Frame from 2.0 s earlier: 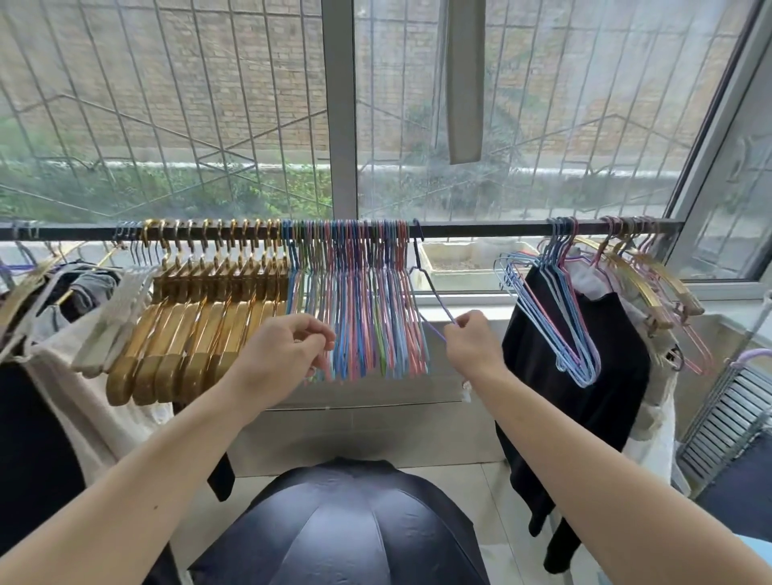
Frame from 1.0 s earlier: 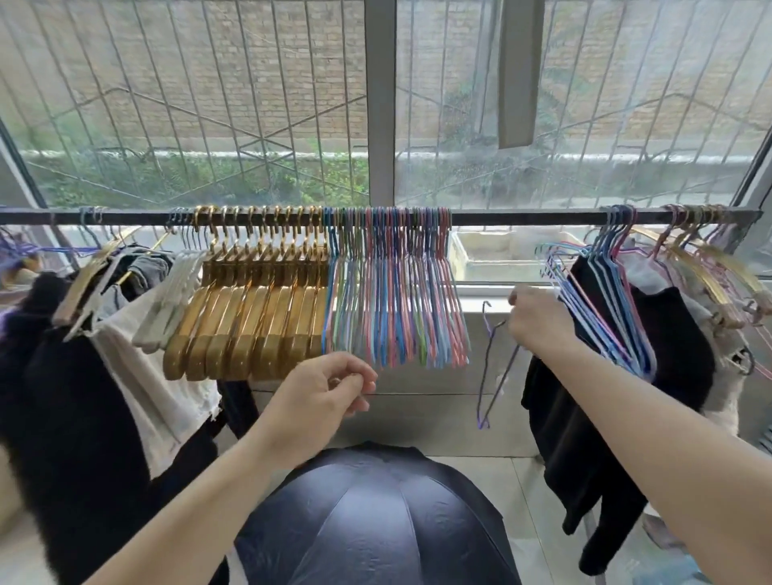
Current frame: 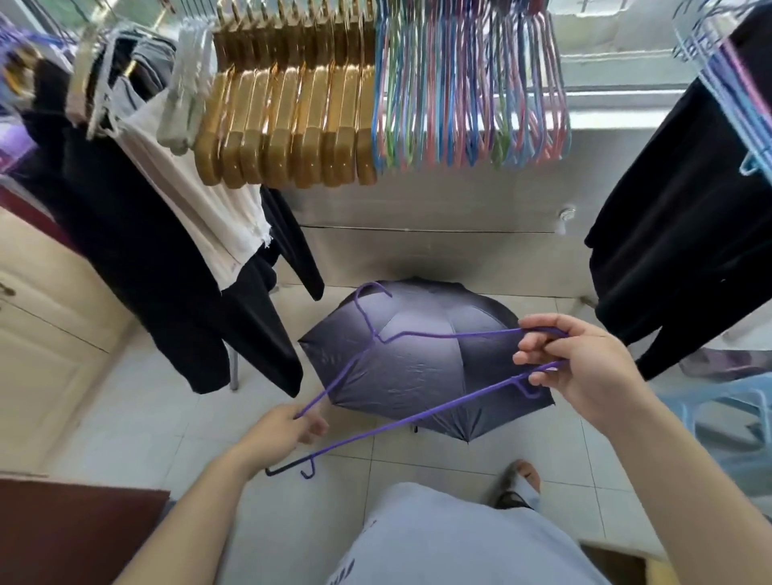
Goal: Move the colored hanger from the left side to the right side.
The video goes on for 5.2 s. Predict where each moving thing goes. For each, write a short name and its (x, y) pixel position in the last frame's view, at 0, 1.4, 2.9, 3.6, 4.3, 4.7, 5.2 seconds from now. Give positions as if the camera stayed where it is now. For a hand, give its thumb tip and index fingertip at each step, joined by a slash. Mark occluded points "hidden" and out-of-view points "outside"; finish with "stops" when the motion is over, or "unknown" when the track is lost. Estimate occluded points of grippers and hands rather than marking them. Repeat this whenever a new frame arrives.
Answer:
purple wire hanger: (404, 368) (498, 351) outside (760, 58) stops
light teal wire hanger: hidden hidden hidden hidden (561, 68) (606, 5) (553, 203)
left hand: (316, 414)/(324, 433) (498, 443)/(508, 392) (515, 80)/(531, 98) (476, 47)/(492, 63) (441, 32)/(461, 49) (424, 36)/(447, 49) (418, 149)/(435, 156)
right hand: (550, 355)/(519, 330) (484, 378)/(478, 362) outside (638, 81)/(621, 101) (564, 135)/(558, 128) outside (607, 167)/(584, 166)

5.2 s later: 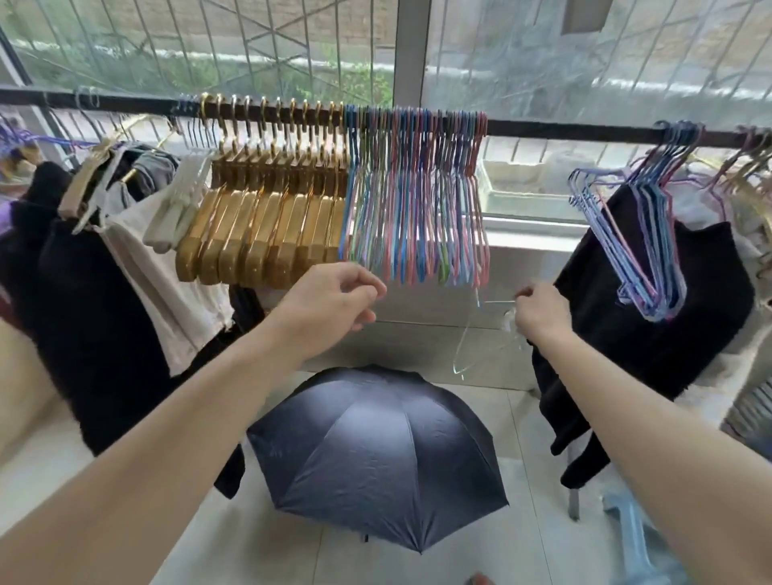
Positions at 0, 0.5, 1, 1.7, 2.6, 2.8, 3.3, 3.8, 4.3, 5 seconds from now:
light teal wire hanger: (486, 326) (368, 481) (373, 478) (425, 442) (598, 238) (600, 238) (606, 247) (601, 253) stops
pink wire hanger: hidden hidden hidden hidden hidden hidden hidden (488, 235) (481, 232) (502, 181)
left hand: (373, 289)/(386, 296) (338, 499)/(306, 460) (270, 510)/(269, 532) (449, 534)/(450, 477) (448, 242)/(459, 246) (459, 234)/(473, 240) (434, 245)/(446, 251) (394, 237)/(405, 242) (366, 230)/(379, 236) (358, 243)/(372, 250)
right hand: (524, 303)/(508, 299) (461, 445)/(450, 442) (508, 452)/(502, 454) (412, 456)/(404, 444) (614, 243)/(605, 255) (623, 231)/(609, 251) (643, 271)/(634, 272) (607, 247)/(600, 249) (478, 255)/(490, 271) (531, 160)/(534, 174)

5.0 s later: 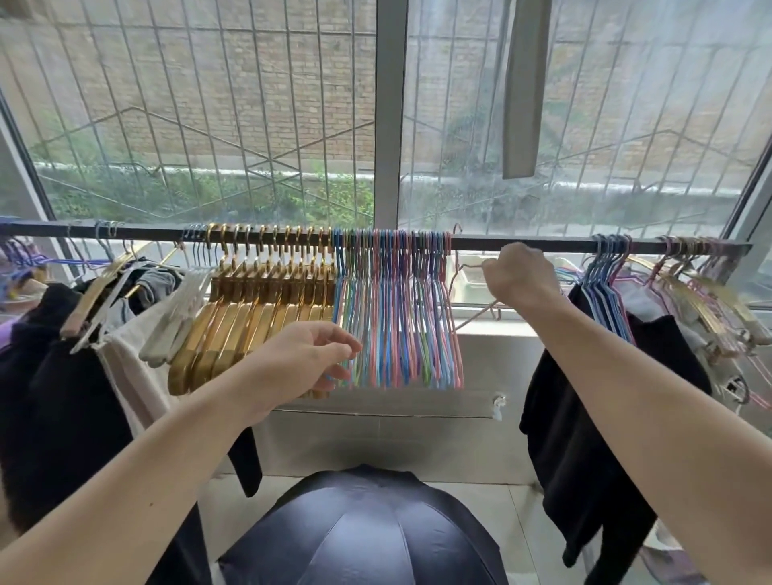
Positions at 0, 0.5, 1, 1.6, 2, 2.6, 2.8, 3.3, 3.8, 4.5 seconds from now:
pink wire hanger: (470, 289) (465, 494) outside (305, 548) (416, 549) (529, 462) (576, 394) (590, 320) (586, 329) (578, 336)
left hand: (348, 349)/(360, 354) (357, 525)/(372, 530) outside outside outside (494, 534)/(498, 521) (514, 461)/(528, 462) (514, 348)/(525, 352) (493, 335)/(503, 335) (445, 349)/(454, 352)
right hand: (495, 264)/(499, 276) (481, 464)/(483, 483) (450, 538)/(459, 577) outside outside (548, 482)/(535, 487) (602, 406)/(585, 416) (621, 316)/(607, 327) (636, 346)/(623, 351) (526, 347)/(523, 361)

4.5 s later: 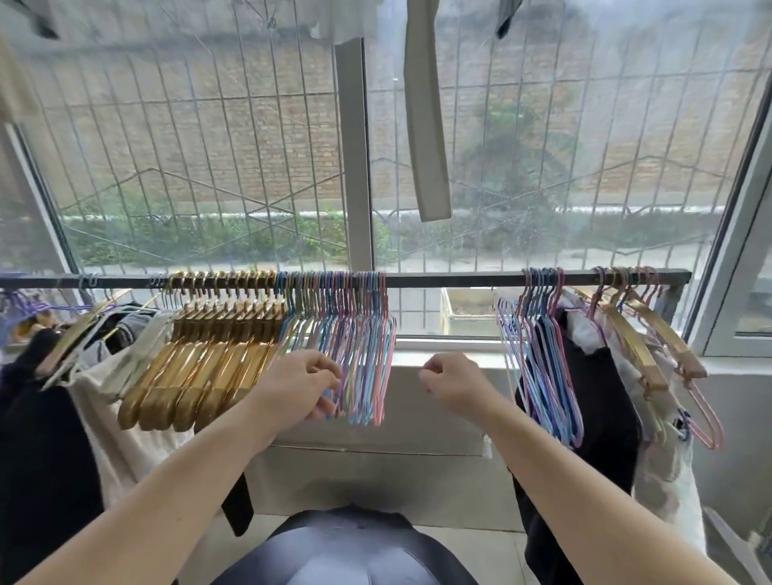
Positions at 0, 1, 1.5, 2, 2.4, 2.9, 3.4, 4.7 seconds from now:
pink wire hanger: (387, 362) (397, 334) (411, 317) (410, 521) outside outside outside (502, 348)
left hand: (329, 377)/(338, 381) (304, 346)/(315, 350) (316, 359)/(326, 364) outside outside outside outside (371, 411)/(383, 417)
right hand: (429, 375)/(430, 388) (429, 335)/(430, 351) (444, 287)/(440, 288) (453, 466)/(456, 489) (465, 531)/(468, 557) (471, 563)/outside outside (531, 367)/(519, 377)

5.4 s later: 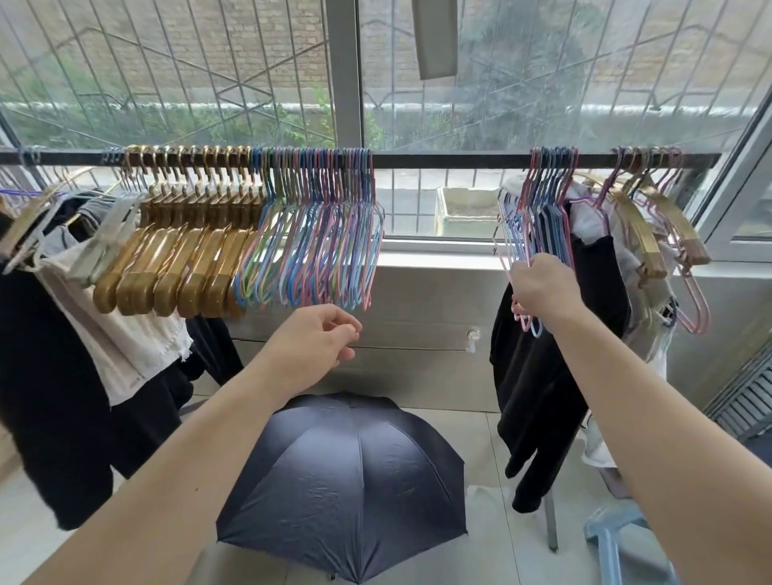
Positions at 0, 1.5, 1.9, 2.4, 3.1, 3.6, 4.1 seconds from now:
pink wire hanger: (511, 251) (494, 255) stops
pink wire hanger: (376, 247) (349, 228) (355, 224) (382, 227) (329, 469) (321, 456) (316, 432)
left hand: (350, 324)/(361, 330) (279, 285)/(290, 290) (281, 282)/(293, 286) (269, 311)/(281, 315) (279, 489)/(269, 463) (215, 488)/(231, 495) (299, 485)/(316, 470)
right hand: (525, 270)/(521, 285) (353, 263)/(359, 262) (392, 241)/(394, 225) (428, 209)/(419, 206) (425, 435)/(419, 431) (452, 441)/(448, 443) (332, 458)/(327, 474)

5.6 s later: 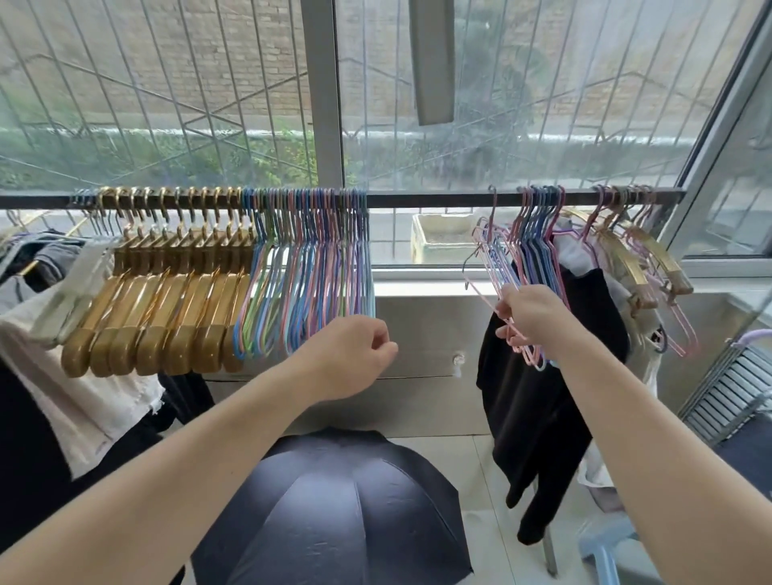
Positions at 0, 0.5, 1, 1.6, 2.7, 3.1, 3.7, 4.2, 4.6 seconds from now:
pink wire hanger: (492, 275) (506, 279) (502, 292) stops
light blue wire hanger: hidden (368, 280) (368, 280) (357, 287) (411, 354) (350, 532) (346, 524) (364, 517) (360, 507)
left hand: (395, 341)/(381, 364) (392, 340)/(381, 364) (344, 344)/(335, 365) (292, 348)/(301, 356) (321, 382)/(332, 392) (298, 549)/(287, 521) (273, 539)/(256, 559) (321, 533)/(309, 544) (329, 544)/(320, 577)
right hand: (506, 292)/(498, 313) (522, 307)/(519, 322) (424, 307)/(416, 308) (373, 317)/(370, 323) (446, 351)/(441, 348) (425, 472)/(420, 479) (407, 456)/(419, 439) (390, 440)/(419, 430) (397, 422)/(426, 402)

